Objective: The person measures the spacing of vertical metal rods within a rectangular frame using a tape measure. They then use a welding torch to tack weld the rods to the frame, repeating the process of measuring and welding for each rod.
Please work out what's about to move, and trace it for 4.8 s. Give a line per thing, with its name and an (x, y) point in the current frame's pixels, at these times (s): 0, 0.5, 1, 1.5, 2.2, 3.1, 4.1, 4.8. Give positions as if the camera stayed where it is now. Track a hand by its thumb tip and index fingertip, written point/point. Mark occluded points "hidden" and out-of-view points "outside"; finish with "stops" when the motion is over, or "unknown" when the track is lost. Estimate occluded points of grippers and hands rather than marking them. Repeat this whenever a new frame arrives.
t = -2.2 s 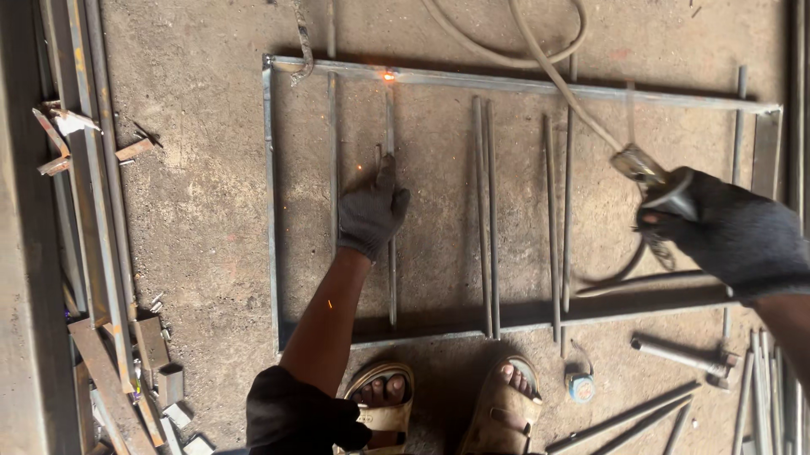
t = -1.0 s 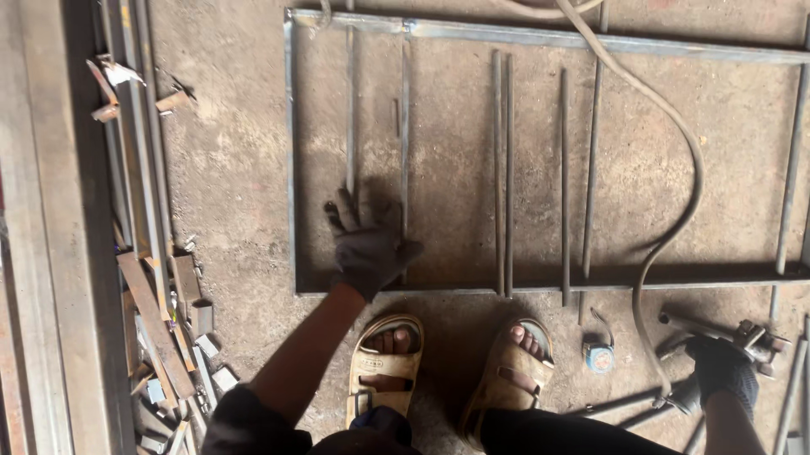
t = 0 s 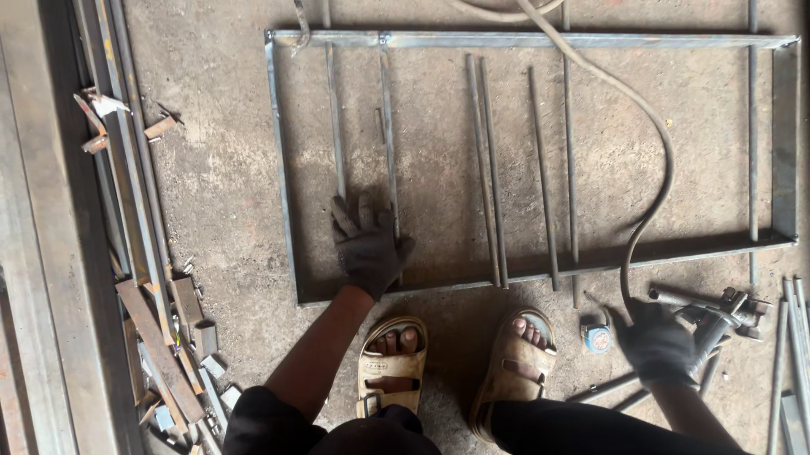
blue tape measure: (596, 337) (583, 350) (697, 222) (611, 97) (581, 88) (579, 74) (508, 32) (507, 36)
thin metal rod with rusty end: (482, 171) (482, 171) (482, 171) (482, 171) (488, 154) (437, 148) stops
left hand: (411, 243)/(385, 210) (397, 220)/(354, 164) (409, 156)/(373, 131) (634, 52)/(603, 82) (497, 131)/(476, 97) (445, 124)/(434, 85) (442, 121)/(424, 79) (446, 124)/(429, 81)
right hand: (602, 310)/(621, 305) (570, 346)/(568, 311) (676, 235)/(697, 206) (603, 110)/(625, 2) (568, 88)/(574, 98) (558, 74)/(570, 78) (494, 28)/(509, 32) (494, 31)/(504, 33)

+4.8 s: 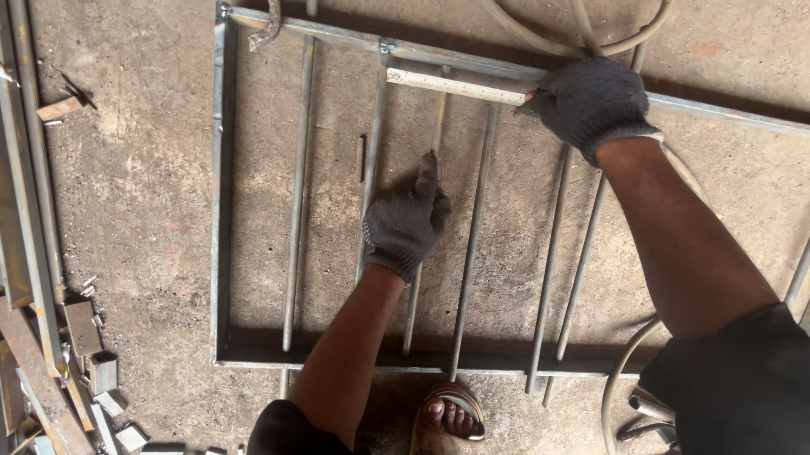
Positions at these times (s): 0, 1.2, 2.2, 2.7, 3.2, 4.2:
left hand: (442, 196)/(430, 149) (445, 191)/(443, 161) (445, 198)/(435, 155) stops

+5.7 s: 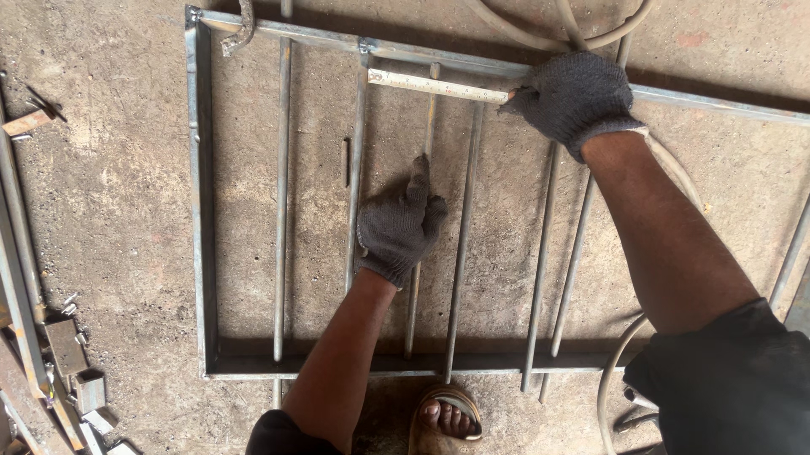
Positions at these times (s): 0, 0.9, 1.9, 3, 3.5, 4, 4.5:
blue tape measure: (524, 99) (525, 97) (526, 97) (508, 409) (515, 393) stops
right hand: (507, 105)/(533, 101) (506, 104)/(536, 104) (506, 103)/(528, 99) (489, 427)/(493, 417) (449, 95)/(443, 100) (419, 55)/(421, 69) (420, 57)/(422, 67)

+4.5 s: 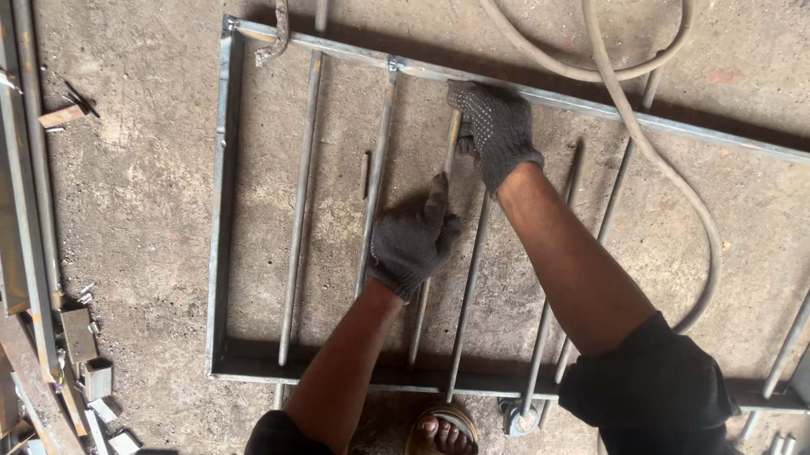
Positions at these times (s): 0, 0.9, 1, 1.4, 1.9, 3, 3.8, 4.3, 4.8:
welding electrode holder with cable: hidden outside outside outside outside (564, 228) (561, 205) (562, 205) (640, 196)
thin metal rod with rusty end: (435, 226) (440, 245) (438, 241) stops
left hand: (456, 211)/(440, 167) (458, 222)/(452, 183) (457, 223)/(451, 185) (452, 221)/(444, 180) (449, 217)/(440, 170) (448, 215)/(442, 175) (446, 219)/(444, 210) (446, 228)/(442, 195) (448, 223)/(439, 185)
right hand: (454, 82)/(454, 91) (699, 438)/outside (697, 436)/(699, 454) (678, 454)/outside (707, 345)/outside (515, 252)/(554, 161) (522, 240)/(557, 165) (518, 240)/(548, 181) (584, 221)/(657, 150)

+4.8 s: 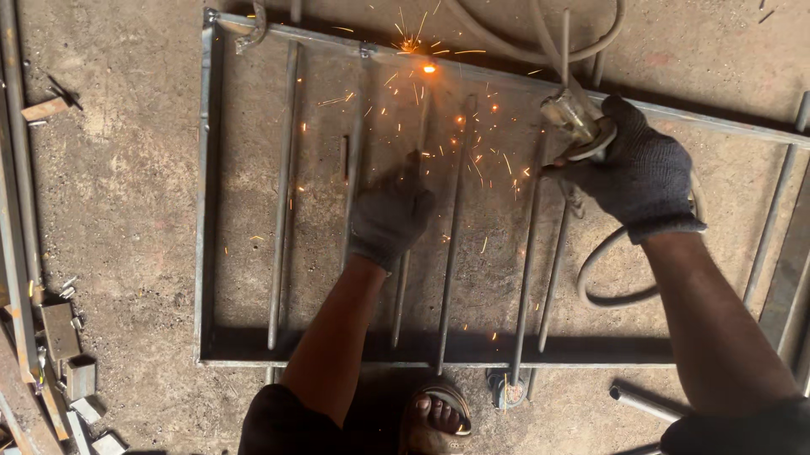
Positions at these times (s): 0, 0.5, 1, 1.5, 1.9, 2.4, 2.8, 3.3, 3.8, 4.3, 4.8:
welding electrode holder with cable: (590, 135) (651, 61) (676, 102) (700, 123) stops
thin metal rod with rusty end: (411, 209) (416, 206) (410, 213) (417, 224) (396, 224) (408, 228) (408, 219) stops
left hand: (426, 189)/(416, 155) (430, 190)/(415, 146) (425, 191)/(406, 147) (447, 200)/(428, 185) (432, 199)/(415, 182) (428, 220)/(405, 181) (428, 215)/(403, 177) (429, 213)/(404, 175) stops
right hand: (549, 175)/(607, 106) (624, 84)/(687, 30) (617, 152)/(694, 106) (597, 273)/(659, 241) (581, 278)/(631, 240) (541, 320)/(574, 282) (531, 320)/(561, 284) (524, 317)/(554, 283) (523, 314)/(555, 281) (524, 311)/(558, 279) (521, 312)/(551, 277)

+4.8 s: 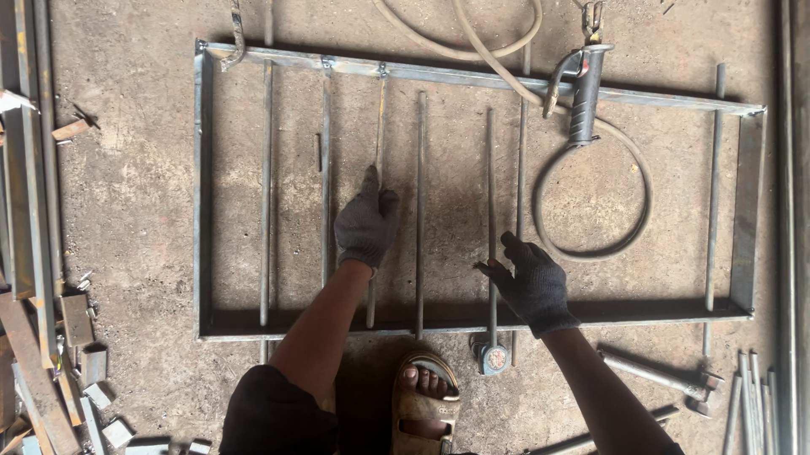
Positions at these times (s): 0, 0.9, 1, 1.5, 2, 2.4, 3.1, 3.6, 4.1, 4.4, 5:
blue tape measure: (492, 358) (492, 358) (492, 358) (492, 358) (492, 358) (492, 358) (492, 358) (492, 358) (492, 371) (489, 378) (477, 383)
thin metal rod with rusty end: (376, 202) (377, 199) (378, 204) (377, 201) (379, 203) (380, 203) (381, 201) (379, 186) (375, 192) (377, 198) (377, 199)
right hand: (482, 268)/(504, 236) (483, 267)/(508, 235) (482, 267)/(506, 234) (489, 269)/(513, 237) (484, 268)/(509, 236) (484, 268)/(508, 236) (484, 261)/(510, 229) (482, 253)/(505, 223) (464, 384)/(469, 347) (468, 377)/(471, 351) (459, 395)/(461, 365)

